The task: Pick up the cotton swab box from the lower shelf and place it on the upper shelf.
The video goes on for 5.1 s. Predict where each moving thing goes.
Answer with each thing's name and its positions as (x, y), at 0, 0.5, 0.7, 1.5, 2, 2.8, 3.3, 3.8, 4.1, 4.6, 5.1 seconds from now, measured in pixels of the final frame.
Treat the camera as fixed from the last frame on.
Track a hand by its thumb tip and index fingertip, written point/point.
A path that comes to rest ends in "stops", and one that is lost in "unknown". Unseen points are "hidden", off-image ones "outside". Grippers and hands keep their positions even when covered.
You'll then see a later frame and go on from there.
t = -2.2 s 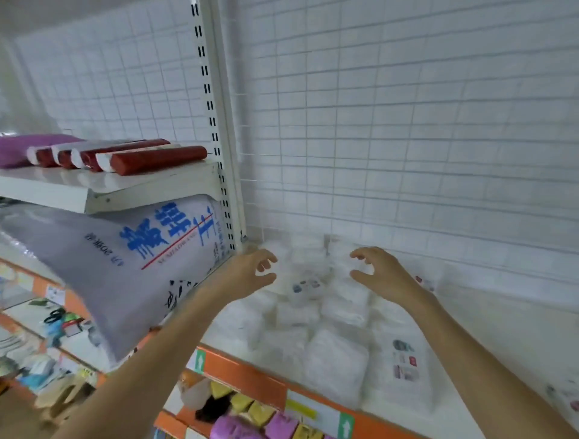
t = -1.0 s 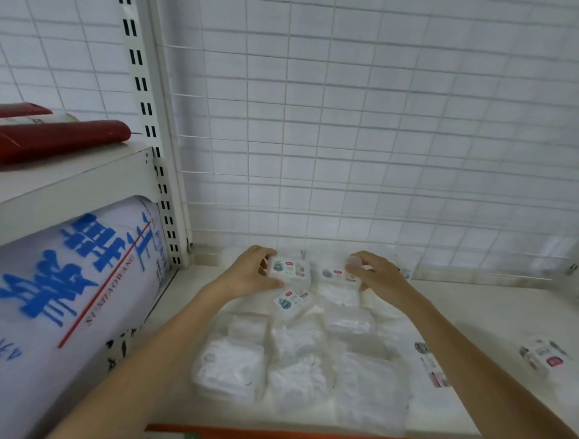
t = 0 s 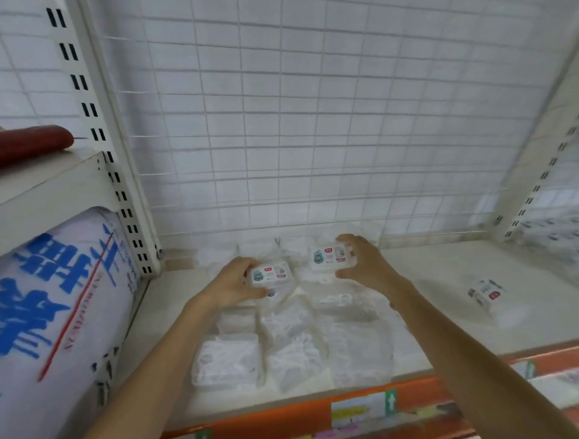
clear cotton swab box: (271, 274) (436, 266) (570, 329) outside outside outside outside outside outside stops
clear cotton swab box: (331, 256) (565, 303) outside outside outside outside outside stops
left hand: (273, 294)/(265, 271) (431, 289)/(432, 243) outside/(561, 302) outside outside outside outside outside outside outside outside
right hand: (336, 276)/(336, 240) (569, 336)/outside outside outside outside outside outside outside outside outside outside

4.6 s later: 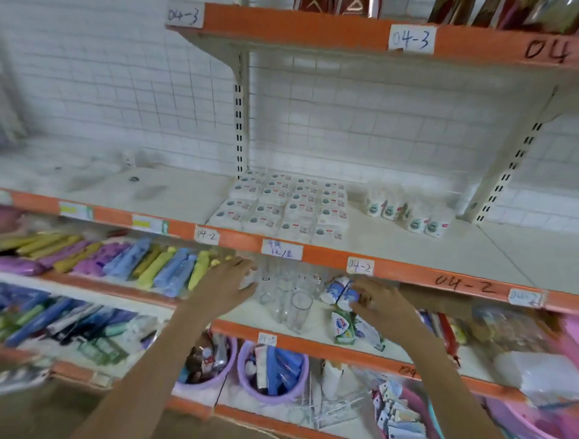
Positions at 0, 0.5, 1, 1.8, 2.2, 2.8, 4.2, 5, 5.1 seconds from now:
clear cotton swab box: hidden hidden hidden hidden hidden (59, 142) (45, 151) (65, 166) (76, 190)
clear cotton swab box: hidden hidden hidden hidden hidden (80, 145) (71, 153) (96, 203) (99, 233)
left hand: (259, 282)/(255, 271) outside/(36, 407) outside outside (6, 140)/(7, 133) (50, 149)/(59, 134) (33, 157)/(47, 148) (50, 178)/(71, 157) (56, 201)/(85, 180)
right hand: (350, 300)/(348, 283) (197, 386)/(193, 360) (14, 346)/(16, 327) (54, 166)/(51, 157) (57, 141)/(60, 133) (76, 151)/(88, 141) (62, 159)/(81, 147) (86, 217)/(111, 195) (86, 249)/(116, 226)

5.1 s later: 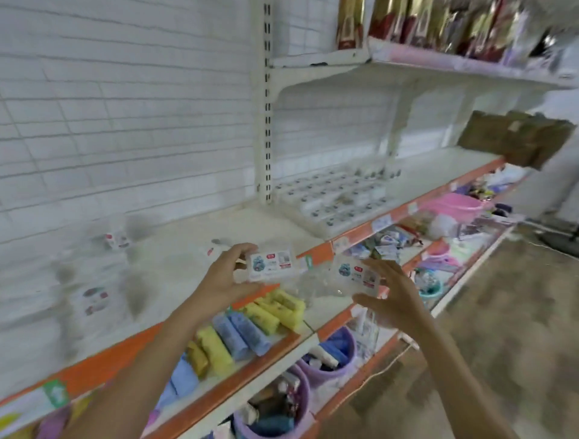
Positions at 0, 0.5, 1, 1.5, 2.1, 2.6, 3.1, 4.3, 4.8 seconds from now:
clear cotton swab box: (271, 264) (382, 279) (396, 217) (335, 184) (321, 207) (321, 206) (326, 203) hidden hidden
clear cotton swab box: (356, 275) (472, 316) (455, 233) (365, 187) (344, 198) (340, 199) (345, 196) hidden hidden
left hand: (268, 289)/(260, 251) (372, 296)/(369, 268) (392, 229)/(387, 206) (333, 199)/(328, 178) (324, 218)/(307, 204) (325, 212)/(307, 201) (334, 209)/(311, 195) outside outside
right hand: (355, 298)/(361, 259) (473, 342)/(478, 307) (456, 246)/(456, 224) (370, 195)/(360, 178) (352, 204)/(342, 193) (349, 204)/(341, 197) (355, 201)/(344, 192) (429, 352)/(407, 346) outside

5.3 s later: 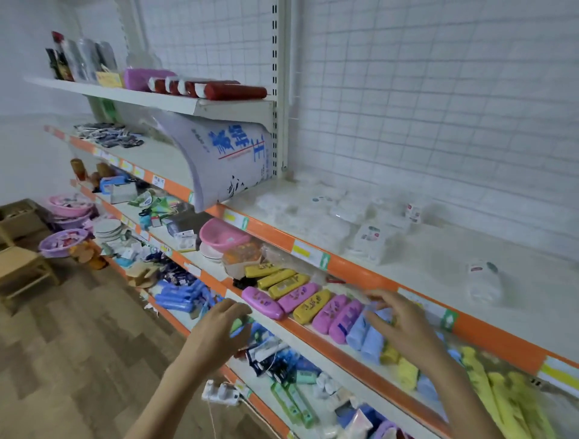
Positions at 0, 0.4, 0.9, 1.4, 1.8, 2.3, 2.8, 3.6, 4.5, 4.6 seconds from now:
clear cotton swab box: hidden hidden (333, 186) (336, 192) (334, 192) (327, 187) (328, 195) (420, 221) outside outside
clear cotton swab box: hidden hidden (353, 189) (358, 199) (357, 199) (353, 193) (352, 193) (526, 293) hidden hidden
left hand: (250, 322)/(252, 308) (293, 214)/(293, 212) (327, 180)/(332, 172) (326, 198)/(339, 188) (322, 194)/(334, 187) (321, 183)/(329, 178) (318, 202)/(329, 185) (400, 232)/(422, 203) outside outside
right hand: (362, 313)/(361, 298) (366, 217)/(363, 206) (359, 186)/(356, 177) (361, 207)/(361, 193) (359, 202)/(363, 194) (359, 186)/(357, 184) (344, 199)/(359, 185) (502, 309)/(552, 281) unknown

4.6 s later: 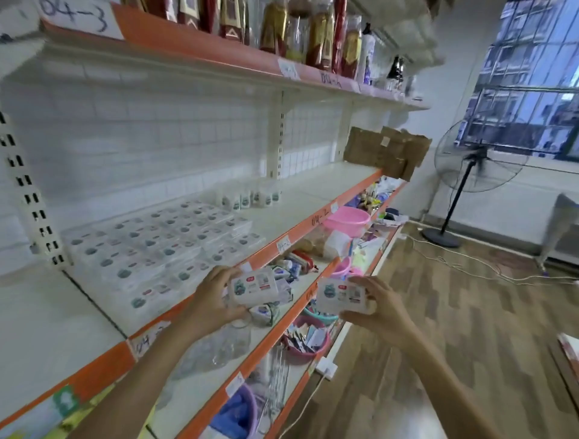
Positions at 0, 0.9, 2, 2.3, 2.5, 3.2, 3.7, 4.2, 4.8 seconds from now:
clear cotton swab box: (252, 288) (225, 245) (220, 246) stops
clear cotton swab box: (342, 295) (253, 229) stops
left hand: (248, 307)/(244, 270) (229, 254)/(212, 231) (226, 250)/(202, 243) (228, 248)/(204, 241) (224, 253)/(201, 240) outside unknown
right hand: (341, 318)/(346, 279) (261, 240)/(250, 221) (261, 227)/(241, 222) (256, 243)/(246, 221) (270, 234)/(260, 219) (323, 336)/(303, 328) outside unknown

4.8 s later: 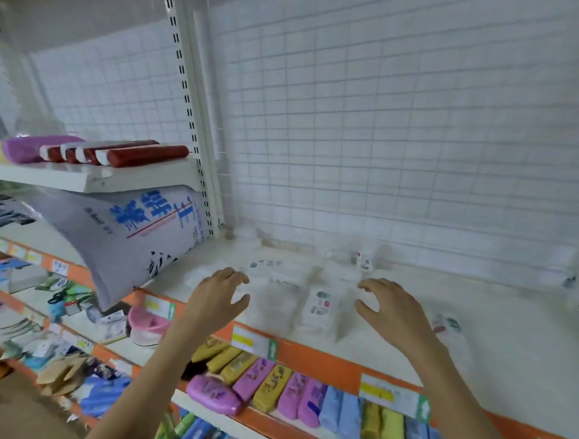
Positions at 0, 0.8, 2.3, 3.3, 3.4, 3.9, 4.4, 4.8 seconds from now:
clear cotton swab box: hidden hidden (316, 244) outside outside outside outside outside
clear cotton swab box: hidden (341, 249) (370, 264) hidden hidden hidden outside outside
left hand: (250, 289)/(249, 276) (328, 262)/(326, 241) (310, 256)/(318, 235) outside outside outside outside outside
right hand: (356, 296)/(357, 280) (348, 255)/(348, 232) (360, 281)/(384, 258) unknown

